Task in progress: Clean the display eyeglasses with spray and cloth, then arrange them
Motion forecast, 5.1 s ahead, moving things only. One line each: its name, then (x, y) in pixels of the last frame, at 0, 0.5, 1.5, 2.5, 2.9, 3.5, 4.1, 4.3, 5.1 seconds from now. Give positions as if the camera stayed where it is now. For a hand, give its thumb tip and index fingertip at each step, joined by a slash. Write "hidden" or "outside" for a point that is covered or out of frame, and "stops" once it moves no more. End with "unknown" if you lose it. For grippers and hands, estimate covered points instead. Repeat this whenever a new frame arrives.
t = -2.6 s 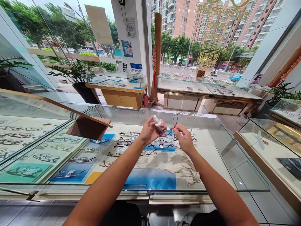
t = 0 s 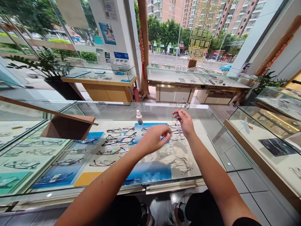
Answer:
thin metal-rimmed eyeglasses: (179, 109) (177, 110) (164, 115) (160, 119) (160, 121) (159, 122) (159, 120) (158, 119) (169, 115)
beige cleaning cloth: (181, 160) (184, 160) (156, 119) (162, 123) (161, 119) (162, 120) (160, 118) (162, 121) (167, 128)
left hand: (171, 135)/(170, 137) (186, 160)/(181, 162) (153, 121)/(160, 114) (164, 124)/(163, 120) (158, 116)/(162, 124) (157, 115)/(159, 124) (157, 116)/(159, 119) (160, 120)/(161, 118) (164, 121)/(163, 129)
right hand: (178, 111)/(175, 114) (177, 111)/(173, 115) (167, 121)/(163, 126) (163, 128)/(160, 131) (164, 127)/(161, 131) (161, 129)/(159, 135) (161, 127)/(158, 132) (160, 128)/(159, 131) (171, 118)/(166, 121)

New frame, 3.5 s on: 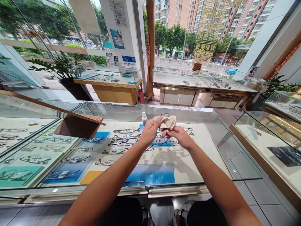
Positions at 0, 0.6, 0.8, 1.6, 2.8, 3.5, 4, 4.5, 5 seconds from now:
thin metal-rimmed eyeglasses: (165, 124) (165, 123) (164, 121) (175, 118) (172, 119) stops
beige cleaning cloth: (167, 122) (166, 120) (167, 123) (172, 131) (171, 132) (171, 132) (171, 131) (169, 131) (169, 130)
left hand: (163, 117)/(165, 126) (163, 118)/(165, 121) (166, 122)/(167, 121) (170, 124)/(168, 131) (176, 131)/(173, 132) (174, 128)/(174, 126) (171, 126)/(172, 128) (172, 128)/(170, 129) (175, 133)/(174, 129)
right hand: (167, 131)/(164, 137) (166, 129)/(164, 134) (166, 130)/(164, 134) (177, 121)/(171, 124) (173, 123)/(168, 126) (172, 124)/(173, 126) (173, 123)/(173, 126) (172, 124)/(172, 126) (174, 121)/(174, 123)

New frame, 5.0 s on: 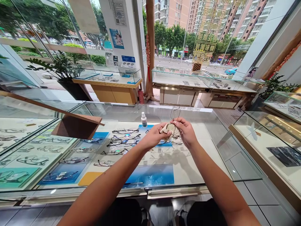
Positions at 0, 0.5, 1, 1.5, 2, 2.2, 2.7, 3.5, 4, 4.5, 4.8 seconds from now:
thin metal-rimmed eyeglasses: (173, 121) (173, 121) (176, 121) (185, 113) (183, 113) (180, 114) (166, 122) (163, 117) (161, 81) (162, 83) (165, 83)
beige cleaning cloth: (169, 131) (169, 131) (170, 131) (174, 148) (188, 170) stops
left hand: (175, 134)/(174, 129) (173, 130)/(174, 129) (169, 123)/(171, 128) (173, 134)/(174, 139) (186, 162)/(190, 163) (185, 169)/(188, 171) (168, 127)/(160, 111) (167, 122)/(159, 111) (154, 82)/(136, 66) (158, 88)/(142, 78) (160, 89)/(143, 78)
right hand: (174, 122)/(174, 124) (175, 122)/(175, 124) (176, 121)/(176, 122) (189, 114)/(188, 116) (186, 115)/(186, 117) (183, 117)/(183, 119) (176, 123)/(174, 127) (175, 117)/(173, 121) (177, 88)/(187, 75) (181, 90)/(189, 81) (179, 91)/(188, 81)

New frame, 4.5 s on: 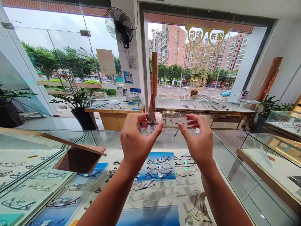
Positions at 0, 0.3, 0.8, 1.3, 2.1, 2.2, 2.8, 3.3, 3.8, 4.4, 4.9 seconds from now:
left hand: (161, 123)/(149, 116) (163, 123)/(150, 116) (163, 125)/(153, 117) (165, 125)/(152, 117) (163, 123)/(152, 114) (164, 124)/(153, 114) (164, 123)/(151, 115) (163, 123)/(148, 115) (161, 124)/(143, 115) (158, 124)/(143, 113) (161, 124)/(148, 114)
right hand: (180, 124)/(186, 116) (179, 124)/(186, 116) (182, 124)/(187, 115) (181, 124)/(186, 115) (181, 124)/(188, 115) (181, 123)/(189, 116) (178, 125)/(186, 118) (177, 125)/(185, 117) (185, 120)/(185, 115) (181, 120)/(182, 118) (184, 119)/(181, 119)

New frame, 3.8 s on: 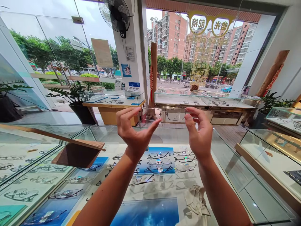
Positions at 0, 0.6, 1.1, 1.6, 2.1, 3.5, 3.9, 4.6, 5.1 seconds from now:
thin metal-rimmed eyeglasses: (164, 115) (163, 115) (164, 116) (169, 121) (171, 124) (176, 131) (183, 138) (188, 148) (186, 148)
left hand: (160, 119)/(141, 110) (158, 120)/(141, 108) (161, 120)/(146, 109) (170, 126)/(164, 112) (171, 129)/(165, 110) (175, 132)/(174, 134) (180, 138)/(178, 138) (185, 146)/(184, 146) (165, 149)/(159, 152)
right hand: (186, 116)/(186, 110) (182, 116)/(183, 114) (186, 115)/(182, 114) (176, 124)/(175, 125) (175, 126)/(175, 128) (204, 134)/(210, 141) stops

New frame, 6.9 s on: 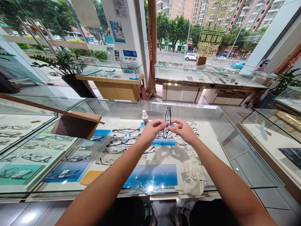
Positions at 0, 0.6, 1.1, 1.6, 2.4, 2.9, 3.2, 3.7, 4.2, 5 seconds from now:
small white spray bottle: (145, 117) (145, 117) (145, 117) (145, 117) (145, 117) (145, 117) (145, 117) (145, 117) (145, 115) (156, 115)
black-framed eyeglasses with tag: (167, 122) (166, 121) (163, 120) (165, 121) (162, 119) (157, 117) (167, 121) (173, 120) (176, 119) (180, 117)
left hand: (168, 123)/(167, 126) (167, 122)/(167, 124) (164, 119)/(163, 122) (166, 122)/(165, 124) (164, 119)/(164, 120) (159, 115)/(159, 115) (168, 124)/(168, 125) (164, 121)/(165, 117) (155, 121)/(153, 115) (157, 114)/(155, 105)
right hand: (168, 128)/(170, 126) (169, 128)/(170, 128) (181, 117)/(181, 120) (191, 114)/(191, 112) (174, 126)/(173, 122) (172, 128)/(176, 129) (167, 130)/(166, 124) (171, 125)/(169, 124) (174, 122)/(174, 127) (179, 118)/(175, 124)

